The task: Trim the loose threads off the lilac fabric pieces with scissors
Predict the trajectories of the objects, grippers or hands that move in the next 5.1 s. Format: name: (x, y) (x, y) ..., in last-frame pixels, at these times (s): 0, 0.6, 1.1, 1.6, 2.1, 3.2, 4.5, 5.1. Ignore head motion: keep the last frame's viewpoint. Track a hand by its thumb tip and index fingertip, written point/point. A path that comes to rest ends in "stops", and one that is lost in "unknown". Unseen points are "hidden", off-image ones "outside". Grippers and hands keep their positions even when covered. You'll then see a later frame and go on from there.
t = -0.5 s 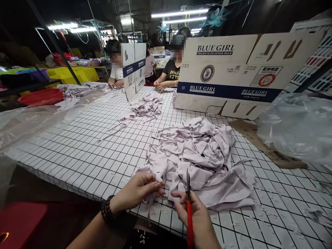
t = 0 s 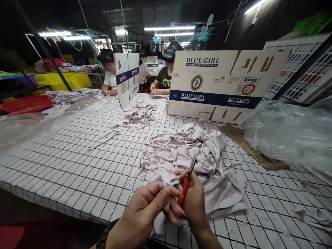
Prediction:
red and yellow scissors: (187, 181) (163, 190) (183, 201) (180, 204) (180, 208) (180, 208) (174, 195) (224, 208)
lilac fabric piece: (165, 188) (158, 192) (162, 193) (160, 191) (160, 193) (159, 193) (158, 197) (112, 119)
left hand: (174, 192)/(181, 200) (153, 191)/(161, 197) (157, 191)/(164, 201) (161, 196)/(162, 209) (160, 197)/(161, 211) (159, 198)/(162, 211) (156, 198)/(157, 190) (114, 99)/(112, 99)
right hand: (173, 174)/(177, 175) (149, 197)/(156, 191) (174, 214)/(186, 208) (170, 216)/(185, 211) (169, 216)/(186, 216) (171, 210)/(189, 216) (158, 196)/(167, 196) (204, 208)/(215, 219)

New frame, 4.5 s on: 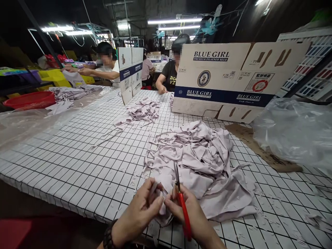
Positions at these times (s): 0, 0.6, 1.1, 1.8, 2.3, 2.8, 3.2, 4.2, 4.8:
red and yellow scissors: (181, 198) (234, 212) (231, 184) (208, 193) (190, 200) (193, 141) (190, 169) (202, 195) (194, 206)
lilac fabric piece: (162, 197) (115, 117) (123, 117) stops
lilac fabric piece: hidden hidden (188, 165) (172, 178) (177, 174) (183, 176) (169, 175) stops
left hand: (162, 200)/(162, 191) (118, 95)/(116, 96) (171, 138)/(170, 134) (156, 185)/(162, 173) (168, 176)/(167, 177) (186, 201)/(185, 218) (170, 179)/(173, 194) (170, 186)/(174, 196) (170, 191)/(174, 201)
right hand: (165, 198)/(174, 198) (212, 212)/(223, 224) (219, 183)/(224, 184) (191, 192)/(200, 193) (177, 198)/(181, 189) (179, 158)/(183, 147) (172, 178)/(179, 170) (182, 201)/(190, 192) (184, 213)/(197, 211)

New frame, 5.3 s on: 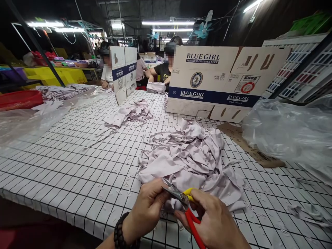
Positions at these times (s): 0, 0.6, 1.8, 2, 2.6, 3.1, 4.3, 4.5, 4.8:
red and yellow scissors: (188, 206) (187, 206) (177, 208) (178, 209) (177, 208) (182, 191) (160, 163) (167, 169) (165, 173)
lilac fabric piece: (162, 173) (162, 173) (158, 176) (158, 176) (157, 175) (155, 185) (126, 158) (118, 155) (125, 158)
left hand: (169, 190)/(169, 203) (169, 190)/(170, 205) (159, 197)/(160, 210) (159, 196)/(161, 210) (159, 194)/(161, 209) (143, 169)/(146, 167) unknown
right hand: (178, 211)/(193, 214) (178, 209)/(198, 216) (169, 222)/(184, 215) (169, 220)/(186, 216) (165, 218)/(183, 216) (168, 189)/(176, 191) (153, 175)/(156, 168) (158, 184)/(163, 175) (157, 184)/(162, 177)

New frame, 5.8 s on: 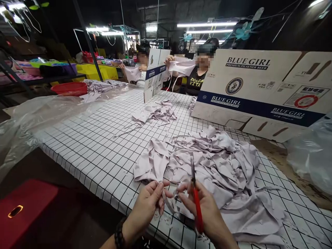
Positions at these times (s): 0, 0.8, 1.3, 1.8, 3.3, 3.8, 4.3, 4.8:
red and yellow scissors: (196, 192) (188, 191) (183, 197) (183, 198) (220, 216) (226, 226) (233, 237) outside
lilac fabric piece: (153, 163) (154, 164) (153, 165) (153, 165) (152, 159) (157, 116) stops
lilac fabric piece: hidden hidden hidden hidden hidden (182, 169) (184, 175) (202, 179)
left hand: (166, 181)/(170, 185) (162, 180)/(166, 188) (167, 184)/(168, 196) (168, 184)/(169, 196) (153, 146)/(152, 145) (184, 155)/(182, 151) (187, 171)/(181, 174) (223, 214)/(223, 227)
right hand: (177, 194)/(183, 193) (174, 195)/(180, 192) (177, 204)/(186, 202) (177, 201)/(192, 206) (204, 216)/(212, 227) unknown

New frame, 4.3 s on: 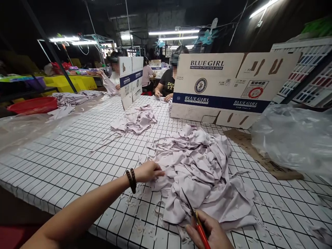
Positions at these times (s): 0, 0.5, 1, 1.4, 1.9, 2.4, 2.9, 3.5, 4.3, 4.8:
red and yellow scissors: (210, 232) (218, 243) (216, 234) (212, 231) (212, 231) (210, 233) (207, 231) (188, 188) (171, 172) (175, 159)
lilac fabric piece: (165, 178) (175, 181) (178, 176) (176, 176) (176, 176) (176, 175) (175, 175) (158, 174) (126, 184) (113, 168)
left hand: (167, 174)/(163, 178) (194, 213)/(197, 226) (194, 206)/(196, 222) (193, 208)/(192, 222) (193, 210)/(195, 224) (193, 209)/(197, 226) (189, 207)/(193, 226) (130, 175)/(135, 184) (83, 177)/(78, 191) (75, 132)/(71, 143)

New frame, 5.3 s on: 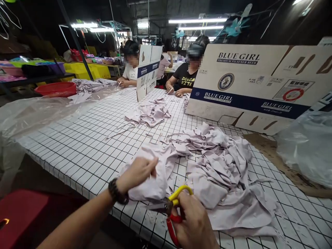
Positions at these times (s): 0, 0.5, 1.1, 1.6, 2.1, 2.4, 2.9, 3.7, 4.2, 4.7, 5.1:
red and yellow scissors: (174, 210) (188, 212) (159, 186) (178, 199) (172, 201) (173, 202) (172, 202) (193, 206) (211, 208) (227, 211) (180, 172)
lilac fabric piece: (150, 173) (150, 174) (146, 169) (147, 173) (147, 173) (147, 172) (148, 172) (151, 172) (146, 112) (145, 117) (145, 117)
lilac fabric piece: hidden hidden hidden hidden hidden hidden hidden (178, 146) (178, 146) (172, 173) (154, 183)
left hand: (162, 159)/(157, 177) (161, 202)/(163, 204) (145, 189)/(150, 196) (151, 190)/(156, 198) (155, 192)/(159, 202) (156, 191)/(160, 201) (155, 192)/(160, 201) (146, 184)/(144, 175) (165, 117)/(161, 110) (163, 172)/(166, 174) (134, 196)/(142, 195)
right hand: (178, 207)/(176, 212) (175, 212)/(173, 203) (145, 190)/(153, 185) (170, 212)/(184, 204) (167, 211)/(178, 204) (166, 210)/(180, 206) (165, 207)/(182, 209) (181, 208)/(191, 215) unknown

